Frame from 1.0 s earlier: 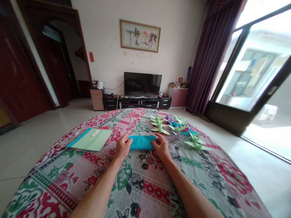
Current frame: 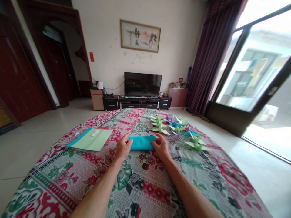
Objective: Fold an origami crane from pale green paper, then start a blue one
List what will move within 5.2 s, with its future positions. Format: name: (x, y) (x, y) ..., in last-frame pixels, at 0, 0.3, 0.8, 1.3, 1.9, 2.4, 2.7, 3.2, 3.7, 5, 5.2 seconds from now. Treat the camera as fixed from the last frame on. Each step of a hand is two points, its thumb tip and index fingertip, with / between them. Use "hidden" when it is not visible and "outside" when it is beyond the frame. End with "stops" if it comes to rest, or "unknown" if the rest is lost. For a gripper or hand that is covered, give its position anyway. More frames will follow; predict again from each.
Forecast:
left hand: (132, 140)/(131, 133) (132, 141)/(133, 134) (132, 142)/(134, 134) (133, 143)/(135, 141) (134, 143)/(135, 144) (137, 145)/(136, 146) (140, 149)/(137, 145) (140, 150)/(136, 144) (140, 150)/(136, 143) (129, 149)/(136, 146) (135, 150)/(136, 143)
right hand: (152, 141)/(154, 134) (153, 143)/(154, 135) (154, 145)/(152, 136) (154, 145)/(152, 137) (149, 145)/(147, 145) (147, 148)/(147, 146) (145, 150)/(147, 146) (155, 150)/(149, 146) (152, 148)/(150, 147) (152, 145)/(153, 140) (149, 148)/(151, 143)

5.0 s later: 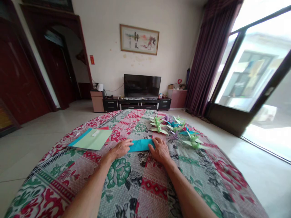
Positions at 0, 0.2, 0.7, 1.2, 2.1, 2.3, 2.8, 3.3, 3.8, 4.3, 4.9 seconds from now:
blue origami paper: (140, 145) (140, 145) (140, 142) (141, 133) (141, 130) (142, 131) stops
left hand: (128, 148)/(135, 145) (134, 149)/(135, 143) (137, 145)/(137, 133) (134, 135)/(130, 133) (138, 136)/(136, 138) (138, 136)/(137, 138) (139, 137)/(138, 139) (139, 137)/(137, 139) (138, 138)/(136, 139) (137, 138)/(135, 140) (134, 137)/(132, 129)
right hand: (151, 144)/(152, 139) (148, 147)/(149, 142) (147, 144)/(144, 141) (152, 138)/(149, 136) (151, 136)/(152, 135) (150, 136)/(149, 138) (150, 137)/(149, 138) (150, 138)/(149, 138) (150, 138)/(156, 130) (150, 138)/(153, 132) (151, 138)/(153, 132)

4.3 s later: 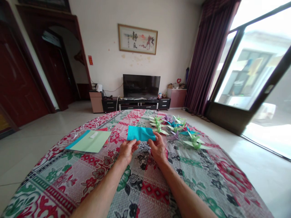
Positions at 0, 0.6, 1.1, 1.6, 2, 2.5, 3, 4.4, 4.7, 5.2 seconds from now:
left hand: (137, 140)/(134, 141) (134, 139)/(131, 130) (134, 141)/(135, 137) (134, 141)/(135, 139) (133, 142)/(134, 140) (132, 139)/(130, 135) (132, 139)/(130, 132) (138, 141)/(136, 139) (138, 142)/(137, 140) (137, 139)/(135, 139)
right hand: (150, 139)/(153, 133) (151, 140)/(153, 133) (150, 141)/(149, 138) (151, 139)/(149, 141) (150, 141)/(151, 135) (147, 143)/(147, 141) (151, 142)/(149, 140) stops

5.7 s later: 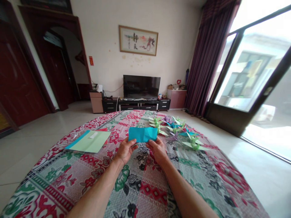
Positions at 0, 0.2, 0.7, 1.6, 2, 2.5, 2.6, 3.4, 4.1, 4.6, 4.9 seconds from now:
left hand: (136, 140)/(135, 137) (138, 141)/(137, 136) (139, 142)/(136, 138) (138, 142)/(136, 138) (137, 141)/(136, 137) (138, 143)/(138, 142) (138, 143)/(138, 143) (135, 145)/(136, 144) (134, 144)/(133, 142) (132, 142)/(132, 140) (134, 141)/(133, 139)
right hand: (149, 140)/(150, 138) (149, 140)/(150, 138) (147, 141)/(151, 132) (146, 141)/(146, 137) (145, 142)/(145, 141) (148, 140)/(154, 131) (148, 140)/(156, 130) (148, 141)/(152, 133) (149, 139)/(151, 138) (147, 142)/(146, 139) (149, 140)/(149, 138)

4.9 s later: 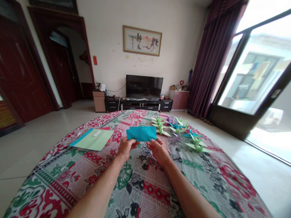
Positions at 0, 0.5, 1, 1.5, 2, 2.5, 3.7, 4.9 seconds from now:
blue origami paper: (141, 134) (143, 133) (146, 131) (148, 130) (148, 131) (147, 133) (149, 131) (147, 134)
left hand: (137, 140)/(136, 138) (139, 138)/(137, 136) (140, 137)/(137, 134) (142, 135)/(137, 128) (143, 137)/(136, 128) (142, 138)/(137, 129) (145, 136)/(143, 138) (144, 140)/(144, 140)
right hand: (152, 140)/(152, 138) (150, 140)/(151, 138) (151, 138)/(153, 137) (152, 137)/(155, 134) (152, 138)/(155, 136) (151, 139)/(152, 136) (153, 137)/(155, 135) (154, 137)/(154, 131)

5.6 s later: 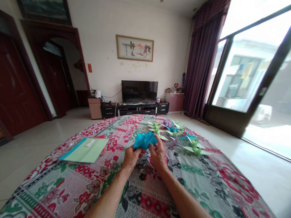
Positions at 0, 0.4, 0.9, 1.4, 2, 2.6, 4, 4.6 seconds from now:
left hand: (143, 148)/(143, 147) (141, 148)/(142, 146) (140, 148)/(143, 150) (139, 148)/(142, 145) (143, 151)/(143, 144) (144, 149)/(141, 142) (140, 148)/(142, 146) (142, 147)/(139, 136)
right hand: (152, 144)/(154, 134) (151, 145)/(152, 134) (149, 145)/(151, 137) (150, 147)/(149, 142) (148, 147)/(149, 141) (148, 148)/(152, 134) (149, 146)/(147, 147) (149, 145)/(149, 146)

